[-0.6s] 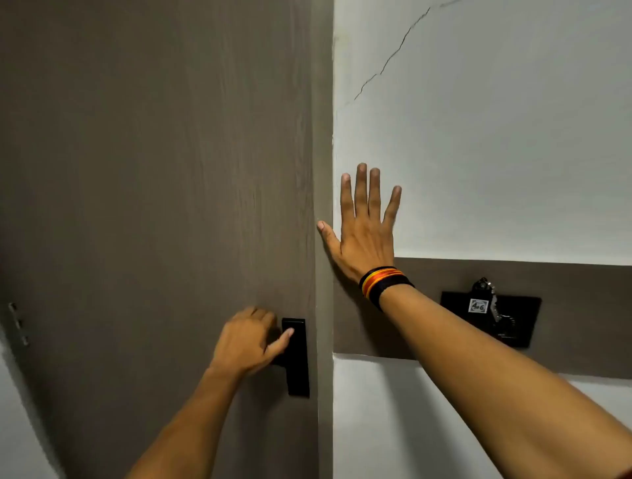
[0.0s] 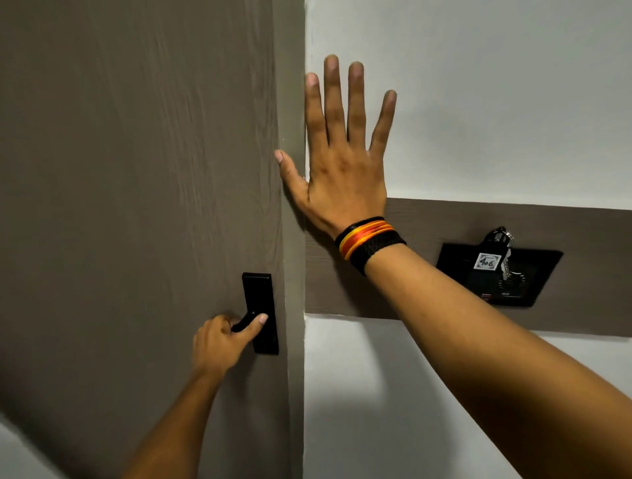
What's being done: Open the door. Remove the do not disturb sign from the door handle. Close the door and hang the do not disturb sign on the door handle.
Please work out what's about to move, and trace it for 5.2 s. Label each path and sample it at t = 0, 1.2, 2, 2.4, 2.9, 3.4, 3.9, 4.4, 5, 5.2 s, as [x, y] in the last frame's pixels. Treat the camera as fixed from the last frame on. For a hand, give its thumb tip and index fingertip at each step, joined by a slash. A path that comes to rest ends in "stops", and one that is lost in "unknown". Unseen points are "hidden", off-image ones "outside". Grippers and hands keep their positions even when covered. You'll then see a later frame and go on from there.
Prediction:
brown wooden door with black lever handle: [153, 227] [12, 288] outside outside outside outside [94, 256] [120, 244] [133, 236] [133, 235]
white do not disturb sign: hidden [249, 467] outside outside [121, 424] [313, 437] [415, 474] [379, 379] [353, 358] [336, 355]
left hand: [266, 312]/[228, 341] [170, 469]/outside outside outside outside outside [240, 346]/[221, 380] [251, 318]/[237, 353] [265, 306]/[242, 341] [269, 312]/[226, 336]
right hand: [281, 146]/[321, 75] [252, 405]/[244, 410] outside outside [214, 375]/[202, 385] [339, 374]/[347, 368] [393, 375]/[412, 396] [373, 331]/[381, 345] [347, 305]/[357, 326] [329, 298]/[337, 319]

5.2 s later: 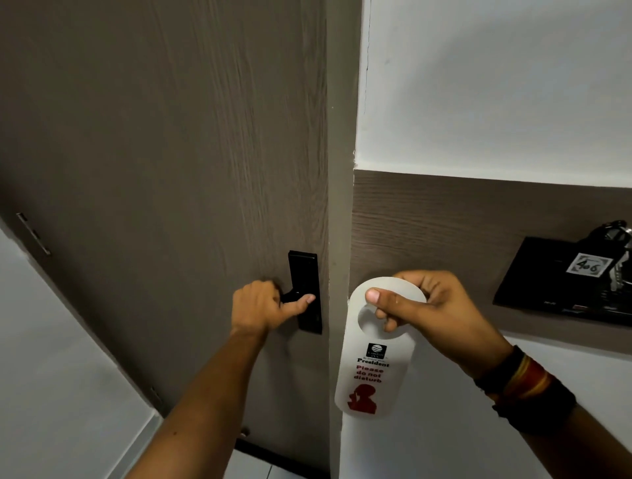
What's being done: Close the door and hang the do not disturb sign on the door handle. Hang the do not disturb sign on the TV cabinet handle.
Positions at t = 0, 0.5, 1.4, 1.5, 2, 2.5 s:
brown wooden door with black lever handle: [183, 207] [138, 211] [138, 211] [138, 211] hidden hidden
white do not disturb sign: [376, 351] [354, 362] [585, 462] outside outside outside
left hand: [311, 293]/[270, 311] [308, 297]/[274, 302] [568, 459]/[572, 465] outside outside outside
right hand: [373, 289]/[381, 312] [353, 288]/[358, 298] outside outside outside outside

